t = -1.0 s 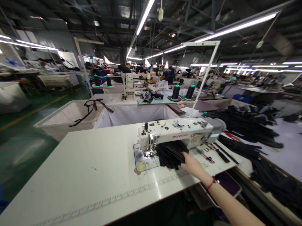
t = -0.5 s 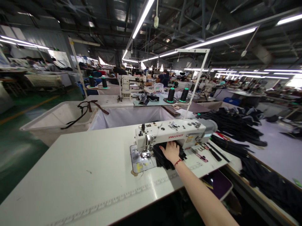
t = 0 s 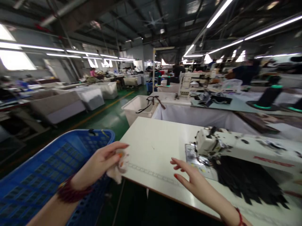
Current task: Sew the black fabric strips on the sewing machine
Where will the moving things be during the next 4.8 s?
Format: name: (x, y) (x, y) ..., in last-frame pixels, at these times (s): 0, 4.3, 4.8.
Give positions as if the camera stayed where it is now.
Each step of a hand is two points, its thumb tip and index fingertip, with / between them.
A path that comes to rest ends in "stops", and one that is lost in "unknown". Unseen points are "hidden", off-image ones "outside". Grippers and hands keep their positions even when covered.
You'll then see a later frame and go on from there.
left hand: (121, 156)/(124, 148) (145, 165)/(146, 154) (191, 180)/(197, 172)
right hand: (177, 173)/(171, 160) (268, 181)/(262, 178) (212, 205)/(204, 200)

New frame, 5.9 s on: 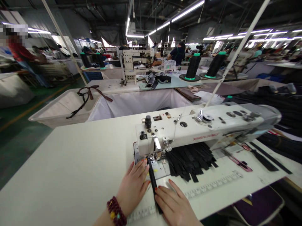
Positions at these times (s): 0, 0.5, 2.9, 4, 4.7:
black fabric strip: (154, 184) (154, 185) (142, 161) (153, 179) (153, 180)
left hand: (147, 180)/(151, 166) (148, 185)/(152, 172) (128, 157)/(125, 163) (148, 178)/(149, 164) (149, 186)/(151, 171)
right hand: (163, 204)/(155, 198) (164, 225)/(159, 211) (153, 175)/(148, 173) (161, 198)/(154, 190) (158, 225)/(158, 203)

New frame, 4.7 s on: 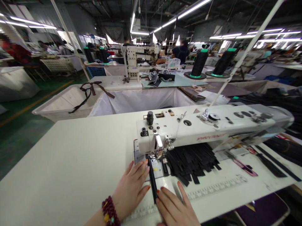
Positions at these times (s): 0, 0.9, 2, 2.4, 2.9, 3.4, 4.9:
black fabric strip: (152, 179) (151, 161) hidden hidden (138, 146) (105, 158) (105, 158)
black fabric strip: hidden hidden hidden (166, 174) (170, 172) (153, 195) (152, 175)
left hand: (148, 185)/(151, 169) (147, 171)/(146, 167) (148, 169)/(148, 161) (147, 169)/(148, 161) (137, 155)/(142, 155) (141, 188)/(149, 176) (147, 181)/(149, 165)
right hand: (156, 225)/(156, 202) (154, 174)/(150, 170) (164, 198)/(158, 191) (168, 181)/(166, 171) (178, 180)/(173, 174) outside/(156, 222) (155, 208)/(155, 198)

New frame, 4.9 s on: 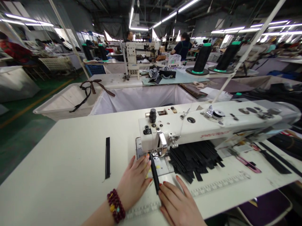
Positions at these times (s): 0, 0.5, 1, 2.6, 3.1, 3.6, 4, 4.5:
black fabric strip: (108, 158) (108, 158) (108, 158) (108, 158) (108, 158) (62, 203) (88, 171) (88, 171)
black fabric strip: (154, 173) (152, 161) (150, 156) hidden (134, 164) (145, 172) (155, 179) (155, 176)
left hand: (150, 178)/(152, 163) (149, 169)/(149, 161) (149, 168)/(149, 164) unknown
right hand: (159, 205)/(158, 195) (158, 179)/(154, 174) (155, 164)/(151, 160) (164, 195)/(158, 192) (168, 206)/(158, 200) unknown

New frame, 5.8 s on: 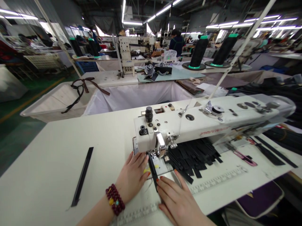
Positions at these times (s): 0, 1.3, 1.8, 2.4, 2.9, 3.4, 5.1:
black fabric strip: (153, 169) (149, 159) (139, 180) (128, 202) (166, 223) (190, 222) outside
left hand: (148, 171)/(149, 159) (147, 167)/(149, 156) (130, 189)/(135, 185) (122, 207)/(123, 210) outside unknown
right hand: (155, 203)/(155, 189) (153, 168)/(149, 165) (146, 205)/(139, 204) (143, 192)/(145, 194) outside outside outside

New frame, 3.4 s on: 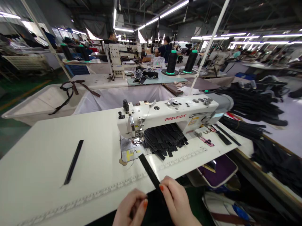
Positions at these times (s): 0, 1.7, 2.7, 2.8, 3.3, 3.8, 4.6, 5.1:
black fabric strip: (155, 180) (158, 185) (119, 189) (121, 188) (119, 195) (124, 202) (117, 197) (121, 194)
right hand: (162, 184)/(160, 195) (161, 184)/(159, 198) (180, 188)/(183, 212) (178, 186)/(181, 209) (181, 172)/(176, 197) (164, 195)/(158, 188) (175, 165)/(171, 168) (159, 186)/(158, 191)

